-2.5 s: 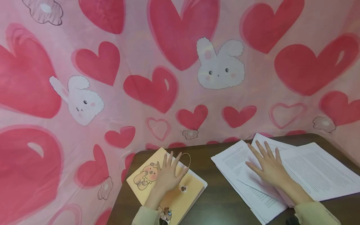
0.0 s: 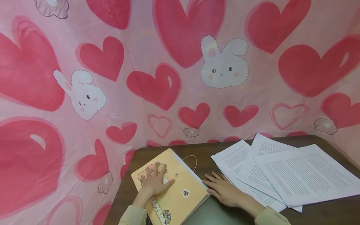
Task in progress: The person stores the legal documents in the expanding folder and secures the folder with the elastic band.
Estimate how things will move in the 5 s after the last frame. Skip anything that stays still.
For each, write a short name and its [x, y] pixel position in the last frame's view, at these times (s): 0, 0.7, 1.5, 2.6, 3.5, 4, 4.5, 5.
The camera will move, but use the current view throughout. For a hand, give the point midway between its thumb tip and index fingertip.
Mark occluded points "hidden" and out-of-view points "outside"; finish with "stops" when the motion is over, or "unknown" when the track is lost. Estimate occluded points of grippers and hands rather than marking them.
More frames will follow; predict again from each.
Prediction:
yellow cartoon expanding folder: [171, 187] [176, 190] [181, 192] [183, 193] [186, 194] stops
left hand: [170, 174] [176, 175] [182, 177] [187, 180] [192, 182] [193, 182] [192, 183] [193, 172]
right hand: [204, 189] [207, 197] [210, 205] [213, 213] [215, 219] [216, 222] stops

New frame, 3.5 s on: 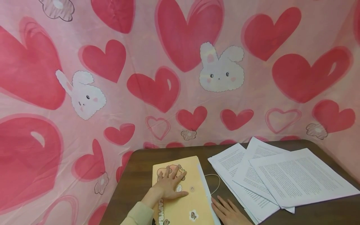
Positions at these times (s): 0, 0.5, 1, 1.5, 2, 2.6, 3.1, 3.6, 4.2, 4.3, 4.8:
left hand: [189, 183] [190, 184] [189, 184] [190, 173] [190, 169] [194, 167] [198, 166] [198, 165] [200, 166] [200, 166] [199, 169]

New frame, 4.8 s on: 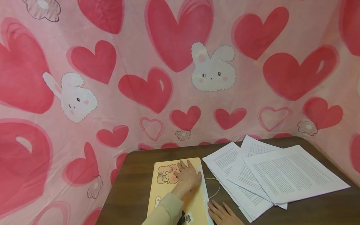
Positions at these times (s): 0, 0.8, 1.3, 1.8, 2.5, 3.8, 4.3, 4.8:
left hand: [194, 169] [194, 167] [194, 167] [194, 168] [188, 163] [177, 159] [173, 157] [173, 153]

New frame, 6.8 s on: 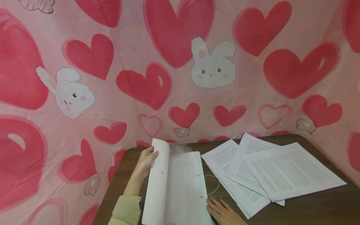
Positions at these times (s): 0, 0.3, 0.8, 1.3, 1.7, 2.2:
left hand: [155, 151] [155, 152] [154, 154] [154, 157] stops
right hand: [207, 221] [207, 221] [207, 221] [207, 221] [207, 222] [214, 212]

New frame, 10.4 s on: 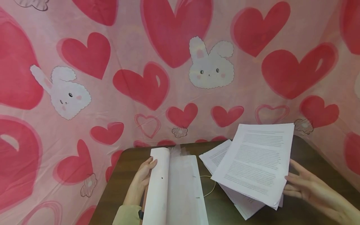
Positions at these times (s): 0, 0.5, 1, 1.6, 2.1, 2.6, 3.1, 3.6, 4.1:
stack of printed white documents: [257, 161] [244, 167] [231, 173] [217, 181] [211, 182] [207, 183] [206, 180] [207, 177] [201, 179]

